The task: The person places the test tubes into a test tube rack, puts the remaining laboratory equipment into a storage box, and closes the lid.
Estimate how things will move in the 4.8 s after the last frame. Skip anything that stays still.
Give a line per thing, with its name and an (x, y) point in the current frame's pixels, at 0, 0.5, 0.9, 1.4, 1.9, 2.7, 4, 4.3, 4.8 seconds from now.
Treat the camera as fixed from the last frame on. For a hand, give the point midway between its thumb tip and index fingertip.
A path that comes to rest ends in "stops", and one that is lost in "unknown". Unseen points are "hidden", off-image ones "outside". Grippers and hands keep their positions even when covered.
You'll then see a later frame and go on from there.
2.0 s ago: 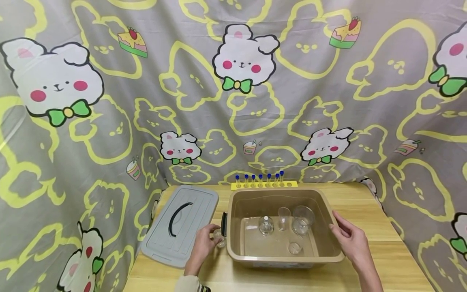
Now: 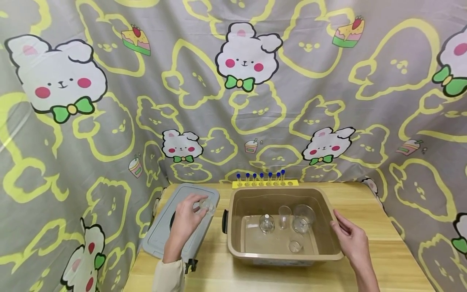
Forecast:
small clear glass bottle: (207, 208) (229, 198) (253, 200) (273, 209) (279, 219) (278, 235) (277, 242) stops
left hand: (207, 205) (232, 196) (257, 199) (275, 210) (281, 218) (281, 231) (279, 241) (278, 240) (284, 214)

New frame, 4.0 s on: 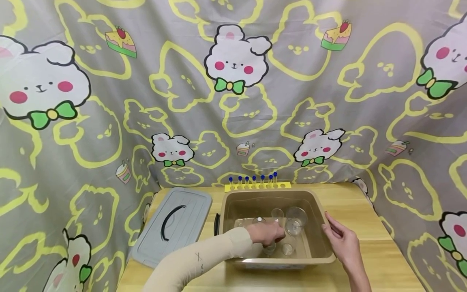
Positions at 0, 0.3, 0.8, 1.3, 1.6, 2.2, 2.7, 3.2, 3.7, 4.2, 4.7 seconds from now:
left hand: (271, 245) (271, 244) (276, 218) (211, 191) (190, 197) (169, 207) (164, 215) (164, 223) stops

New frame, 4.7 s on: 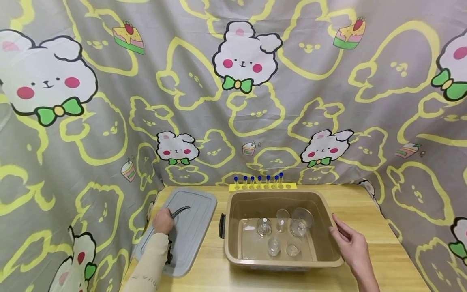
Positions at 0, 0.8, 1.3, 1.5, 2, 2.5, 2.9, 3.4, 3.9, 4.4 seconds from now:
gray plastic lid with black handle: (177, 230) (174, 234) (170, 234) (169, 231) (177, 225) (196, 222) (209, 220) (230, 223) (245, 224) (255, 226)
left hand: (168, 220) (164, 220) (159, 218) (159, 214) (168, 204) (186, 203) (200, 201) (224, 204) (240, 204) (249, 205)

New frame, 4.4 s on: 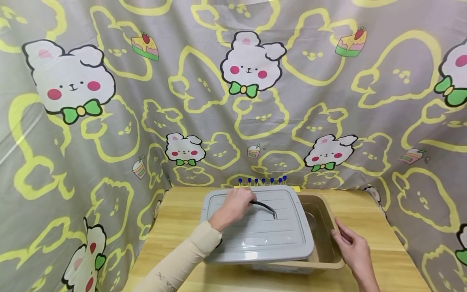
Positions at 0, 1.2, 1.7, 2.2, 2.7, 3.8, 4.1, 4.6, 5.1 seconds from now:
gray plastic lid with black handle: (257, 224) (280, 224) (286, 224) stops
left hand: (252, 204) (273, 205) (280, 205) (281, 206) (274, 205) (224, 216) (228, 219) stops
right hand: (337, 226) (339, 224) (355, 223) (357, 225) (347, 224) (340, 227) stops

